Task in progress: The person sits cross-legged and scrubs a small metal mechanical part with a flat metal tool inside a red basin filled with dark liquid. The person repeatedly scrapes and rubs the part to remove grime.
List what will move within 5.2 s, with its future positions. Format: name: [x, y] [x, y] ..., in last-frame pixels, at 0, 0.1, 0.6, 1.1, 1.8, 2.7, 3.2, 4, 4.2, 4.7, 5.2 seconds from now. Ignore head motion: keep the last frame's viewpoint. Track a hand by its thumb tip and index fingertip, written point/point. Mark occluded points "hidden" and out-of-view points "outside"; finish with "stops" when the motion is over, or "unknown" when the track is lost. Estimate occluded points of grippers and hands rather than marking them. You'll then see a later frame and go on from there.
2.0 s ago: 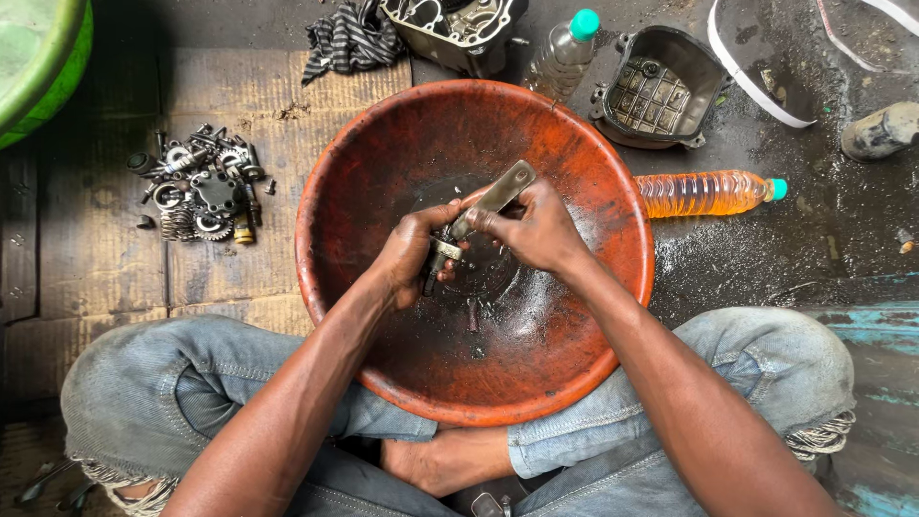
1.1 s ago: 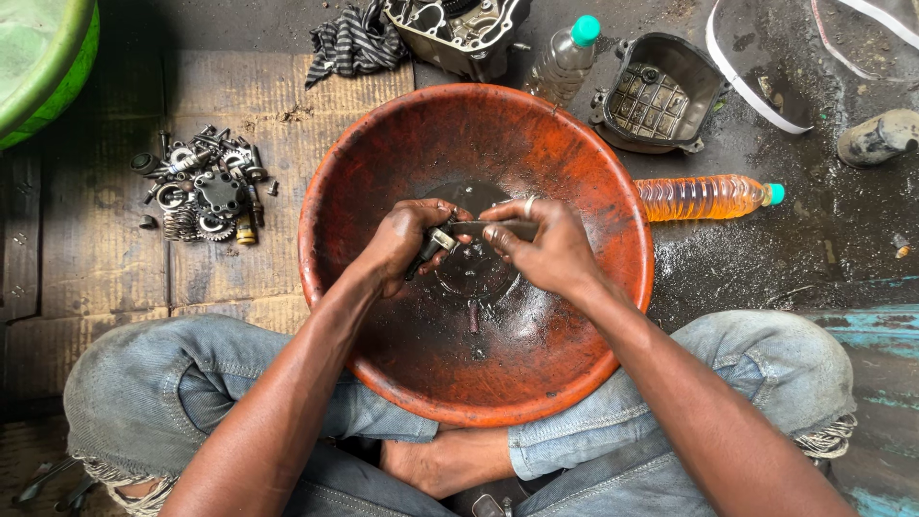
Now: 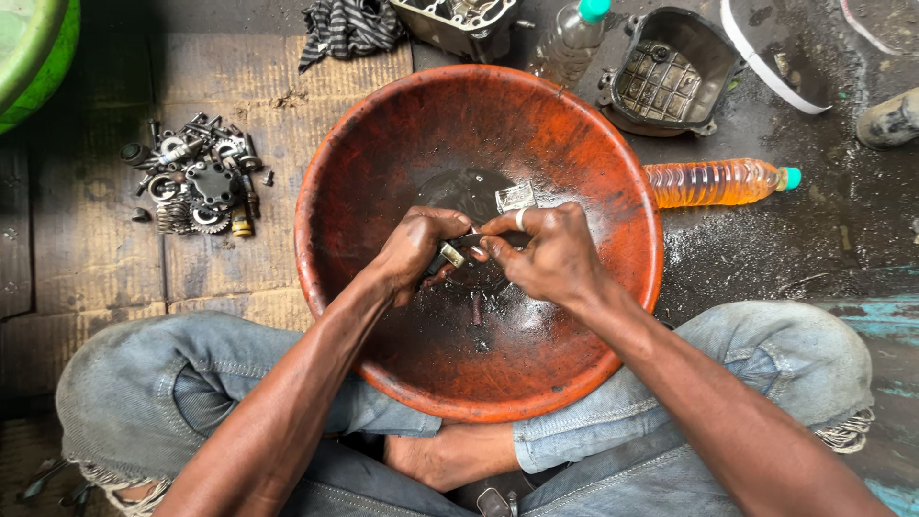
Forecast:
small metal shaft part with flange: [449, 254] [447, 255] [442, 243] [448, 224] [447, 235] [439, 236] [438, 226] [435, 229] hidden hidden hidden
flat metal scraper blade: [491, 240] [492, 241] [499, 229] [513, 221] [496, 232] [481, 229] [523, 204] [495, 219] [480, 231] [517, 193] [518, 219]
left hand: [459, 226]/[470, 243] [460, 224]/[469, 243] [448, 211]/[468, 227] [460, 232]/[463, 216] [440, 209]/[457, 216] [433, 212]/[442, 211] [428, 205]/[441, 203] [422, 207]/[436, 203] [426, 216]/[442, 212] [430, 206]/[437, 208] [420, 239]/[434, 202]
right hand: [485, 237]/[481, 228] [488, 244]/[485, 233] [489, 241]/[487, 228] [504, 229]/[509, 213] [497, 236]/[497, 221] [489, 231]/[490, 219] [494, 212]/[507, 202] [498, 217]/[508, 206] [487, 223]/[506, 208] [517, 200]/[522, 191] [532, 226]/[522, 215]

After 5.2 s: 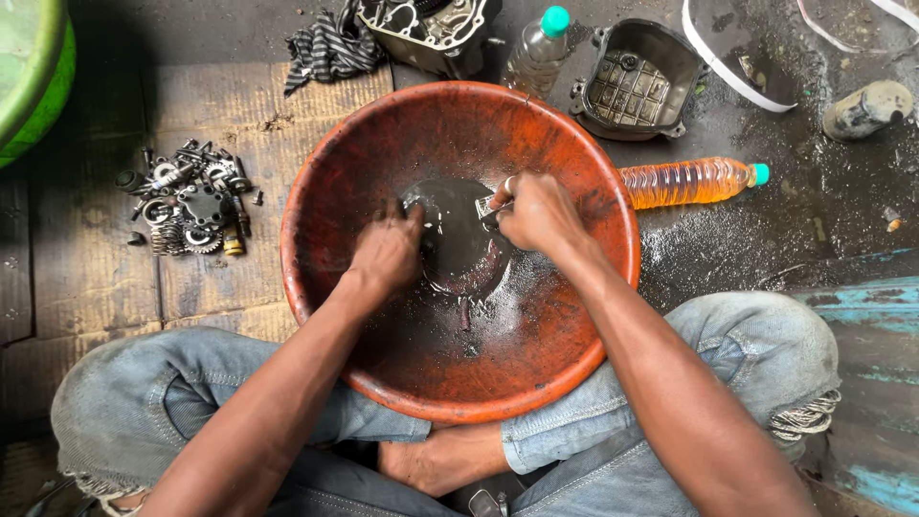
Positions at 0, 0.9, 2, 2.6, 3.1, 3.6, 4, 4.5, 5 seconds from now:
flat metal scraper blade: [495, 213] [411, 217] [418, 221] [419, 210] [420, 200] [416, 222] [418, 229] stops
left hand: [403, 238]/[415, 201] [371, 187]/[385, 190] [372, 189]/[411, 193] [391, 193]/[408, 184] [385, 194]/[401, 174] [384, 198]/[391, 178] [392, 204]/[398, 183] [381, 200]/[391, 182] [397, 189]/[392, 180]
right hand: [509, 219]/[499, 209] [422, 232]/[404, 200] [428, 236]/[411, 209] [430, 227]/[418, 207] [437, 216]/[424, 198] [435, 234]/[428, 213] [429, 234]/[424, 224] stops

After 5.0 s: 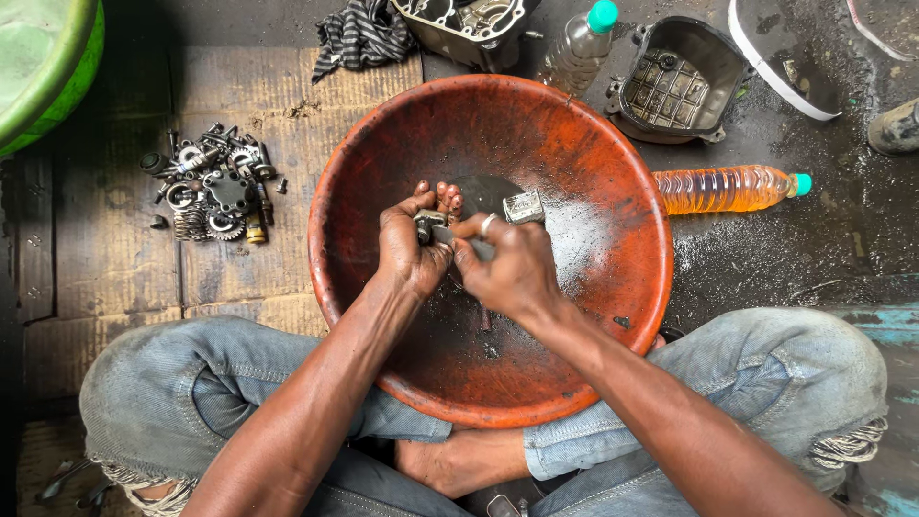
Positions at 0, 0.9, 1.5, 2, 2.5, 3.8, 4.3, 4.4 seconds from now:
small metal shaft part with flange: [427, 225] [434, 232] [444, 244] [433, 232] [432, 231] [446, 241] [435, 234] [434, 231]
left hand: [430, 194]/[425, 184] [442, 199]/[442, 178] [468, 223]/[479, 199] [444, 204]/[445, 185] [450, 204]/[459, 182] [464, 222]/[483, 198] [444, 213]/[452, 182] [445, 211]/[453, 179]
right hand: [460, 244]/[456, 233] [467, 247]/[465, 235] [463, 270]/[454, 259] [460, 251]/[452, 240] [463, 254]/[457, 239] [456, 276]/[450, 262] [463, 251]/[456, 235] [456, 257]/[450, 243]

